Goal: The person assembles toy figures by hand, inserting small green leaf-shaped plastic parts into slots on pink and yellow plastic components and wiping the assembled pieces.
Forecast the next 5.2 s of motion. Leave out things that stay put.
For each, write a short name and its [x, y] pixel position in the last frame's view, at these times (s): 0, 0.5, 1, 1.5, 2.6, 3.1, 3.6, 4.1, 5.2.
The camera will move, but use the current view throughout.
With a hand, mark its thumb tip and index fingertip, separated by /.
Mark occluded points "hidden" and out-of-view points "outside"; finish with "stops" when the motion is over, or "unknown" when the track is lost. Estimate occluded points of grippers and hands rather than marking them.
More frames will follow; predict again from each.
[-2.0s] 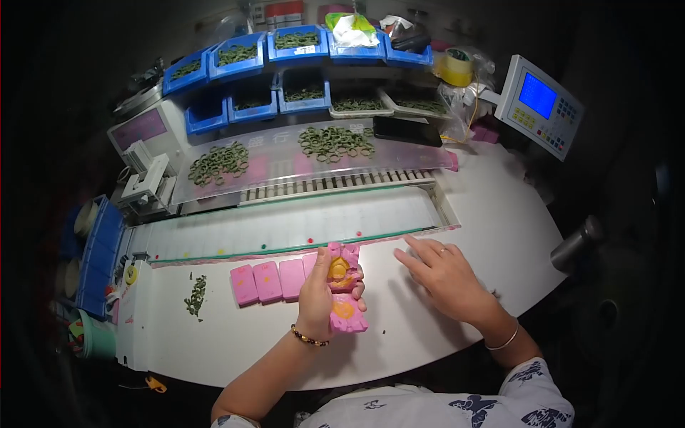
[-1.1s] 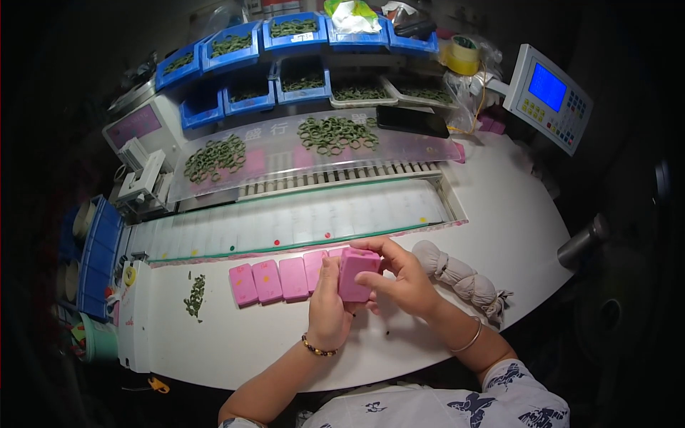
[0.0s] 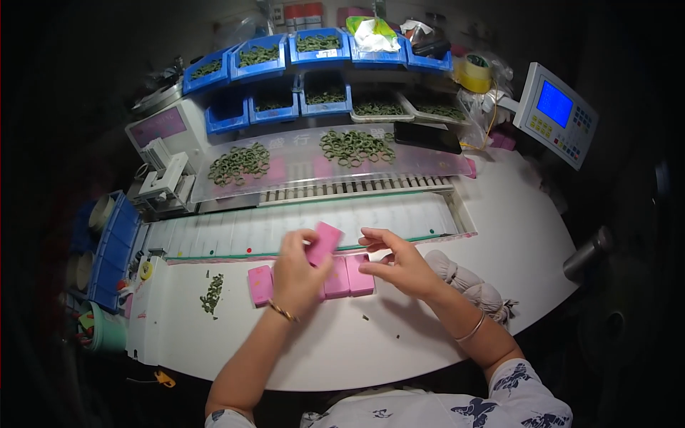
pink rubber mold: [323, 243] [258, 218] [192, 226] [192, 226] [192, 226] [192, 226] [192, 226] [192, 226] hidden
pink rubber mold: [360, 274] [361, 273] [369, 251] [360, 263] [343, 281] [356, 303] [351, 291] [356, 286] [390, 276]
green wax ring: hidden hidden hidden [358, 267] [343, 287] [365, 260] [355, 256] [365, 265] hidden
left hand: [326, 256]/[313, 239] [266, 223]/[250, 212] [380, 263]/[378, 232] [372, 285]/[366, 231] [326, 239]/[335, 256] [361, 264]/[369, 266] [356, 262]/[358, 258] [362, 267]/[363, 259] [389, 237]/[399, 244]
right hand: [362, 269]/[363, 234] [359, 294]/[353, 245] [370, 287]/[377, 219] [379, 278]/[368, 242] [355, 294]/[362, 287] [374, 279]/[378, 275] [376, 267]/[377, 266] [375, 268]/[376, 258] [392, 304]/[387, 282]

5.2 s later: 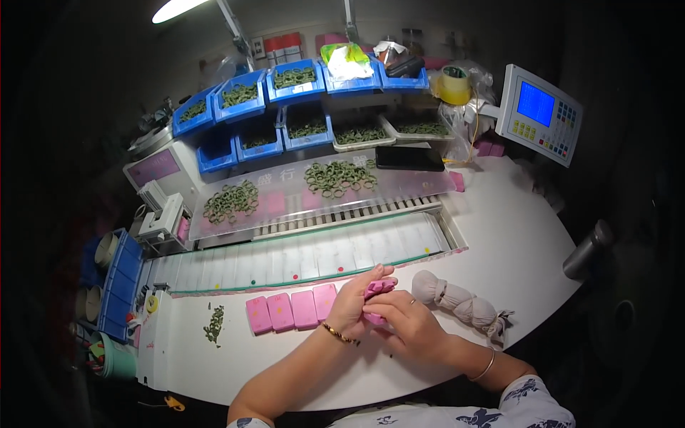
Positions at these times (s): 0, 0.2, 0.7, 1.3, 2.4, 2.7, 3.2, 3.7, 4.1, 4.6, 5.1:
pink rubber mold: [378, 300] [378, 288] [336, 307] [346, 313] [304, 289] [324, 293] [317, 287] [249, 263] [171, 265] stops
pink rubber mold: [325, 301] [325, 301] [325, 301] [325, 301] [325, 301] [325, 301] [325, 301] [325, 301] [334, 292] [349, 277] [344, 287]
tied cloth powder bag: [458, 303] [458, 303] [460, 306] [404, 293] [439, 290] [435, 297] stops
left hand: [376, 262]/[388, 268] [357, 274]/[384, 279] [319, 270]/[358, 280] [329, 276]/[365, 278] [302, 269]/[329, 277] [335, 287]/[344, 277] [350, 302]/[325, 286] [264, 268]/[251, 261] [262, 253]/[248, 244] [369, 294]/[356, 252] [356, 306]/[347, 261]
right hand: [382, 326]/[374, 306] [386, 315]/[375, 304] [415, 317]/[400, 296] [405, 309]/[380, 287] [436, 296]/[414, 275] [365, 305]/[361, 277] [353, 291]/[358, 278] [336, 320]/[328, 274] [343, 314]/[333, 267] [357, 311]/[356, 260] [369, 293]/[357, 266]

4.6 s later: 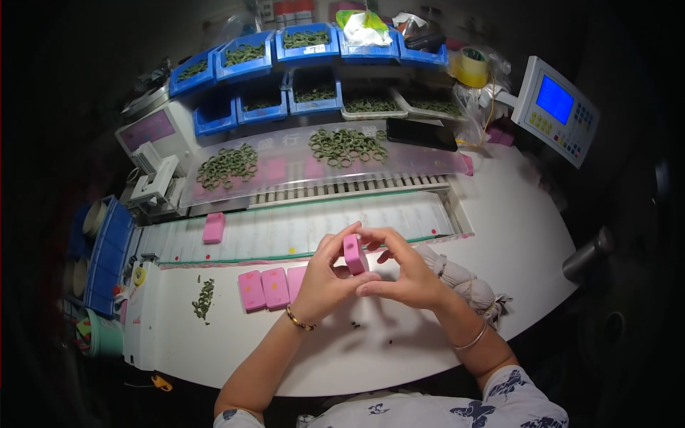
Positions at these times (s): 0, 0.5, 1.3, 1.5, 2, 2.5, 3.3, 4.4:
pink rubber mold: [354, 255] [348, 266] [331, 294] [332, 298] [327, 284] [344, 313] [284, 189] [338, 283]
green wax ring: hidden [362, 263] [333, 279] [332, 288] [337, 291] [353, 264] hidden hidden
left hand: [371, 274]/[359, 226] [357, 287]/[349, 236] [324, 249]/[341, 260] [326, 257]/[339, 267] [309, 239]/[321, 259] [352, 267]/[366, 271] [305, 168]/[309, 183] [318, 242]/[361, 255]
right hand: [359, 292]/[360, 236] [372, 273]/[362, 243] [342, 310]/[337, 250] [343, 296]/[338, 269] [353, 295]/[355, 287] [367, 280]/[368, 275] [405, 302]/[395, 288] [372, 330]/[349, 321]

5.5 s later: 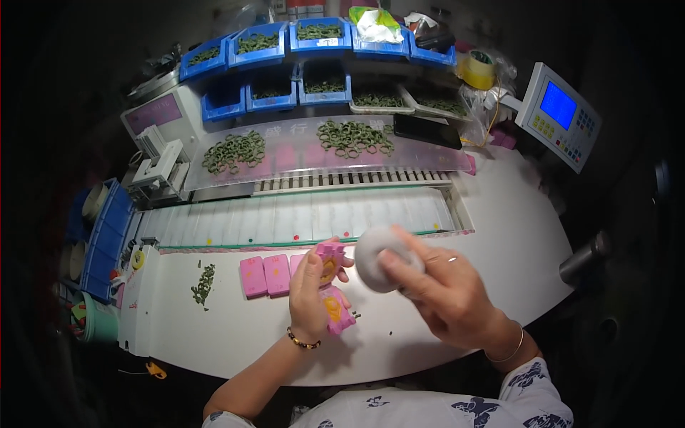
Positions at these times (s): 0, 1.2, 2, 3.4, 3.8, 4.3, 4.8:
pink rubber mold: [334, 285] [331, 273] [215, 216] [156, 216] stops
pink rubber mold: [296, 265] hidden [303, 276] [348, 251] [327, 277] [339, 287] [332, 287]
tied cloth powder bag: [407, 270] [461, 274] stops
green wax ring: hidden hidden hidden hidden [325, 264] [338, 278] [365, 244]
left hand: [313, 255]/[339, 243] [344, 280]/[336, 258] [227, 221]/[213, 216] [343, 240]/[338, 219] [319, 237]/[322, 251] [331, 252]/[332, 265] [313, 227]/[334, 243]
right hand: [407, 300]/[373, 269] [355, 284]/[353, 259] [310, 300]/[298, 249] [355, 282]/[360, 259] [340, 298]/[333, 276] [344, 287]/[344, 274] [374, 254]/[376, 244]

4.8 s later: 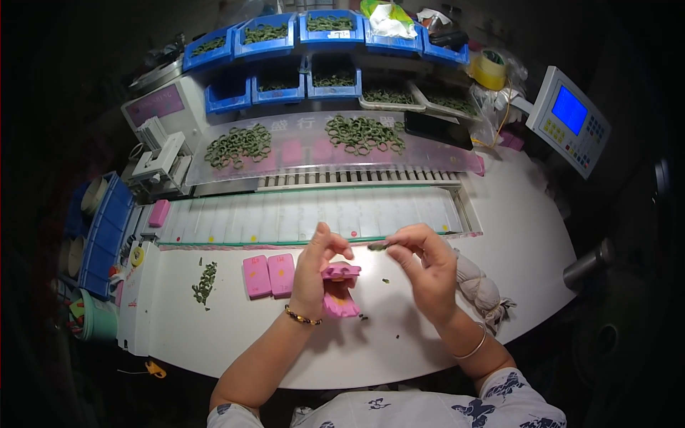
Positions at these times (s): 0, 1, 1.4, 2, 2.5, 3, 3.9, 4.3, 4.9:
pink rubber mold: [340, 289] hidden hidden [244, 149] [330, 270] [369, 292] [385, 315] [381, 305] [332, 252]
tied cloth powder bag: [475, 285] [475, 285] [475, 285] [475, 285] [456, 268] [437, 293] [403, 313] [395, 314] [454, 276]
green wax ring: [377, 246] [371, 271] [384, 284] hidden hidden hidden hidden hidden hidden
left hand: [322, 226]/[343, 243] [374, 273]/[371, 271] [365, 280]/[371, 273] [253, 117]/[253, 125] [312, 223]/[333, 234] [335, 239]/[360, 245] [346, 261]/[361, 256] [348, 263]/[349, 243] [307, 224]/[330, 231]
right hand: [386, 257]/[388, 247] [383, 268]/[386, 278] [381, 272]/[388, 286] [357, 299]/[347, 291] [448, 281]/[456, 236] [446, 301]/[426, 268] [403, 325]/[372, 308] [405, 325]/[375, 306] [460, 284]/[444, 257]

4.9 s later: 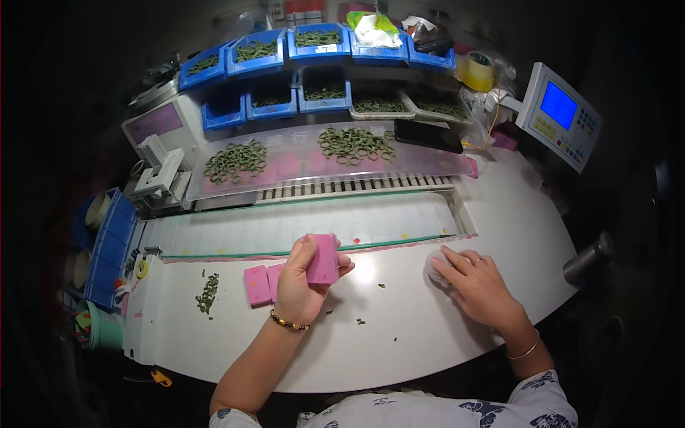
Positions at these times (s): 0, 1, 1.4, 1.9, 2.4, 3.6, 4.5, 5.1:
pink rubber mold: [322, 259] [309, 254] [258, 219] [233, 219] stops
pink rubber mold: [275, 280] [275, 280] [282, 285] [350, 251] [362, 263] [343, 290] [347, 299] [355, 301]
tied cloth powder bag: [449, 278] [472, 287] stops
green wax ring: hidden hidden hidden hidden hidden [340, 285] [373, 246] [354, 263]
left hand: [304, 234]/[326, 240] [308, 270]/[303, 249] [273, 226]/[255, 220] [327, 236]/[353, 236] [370, 290]/[371, 234] [324, 252]/[339, 267] [331, 246]/[349, 253] [357, 266]/[358, 260]
right hand: [458, 286]/[439, 260] [342, 275]/[337, 236] [291, 305]/[279, 259] [351, 281]/[353, 217] [364, 286]/[364, 250] [348, 289]/[344, 271] [383, 245]/[383, 242] [374, 265]/[373, 258]

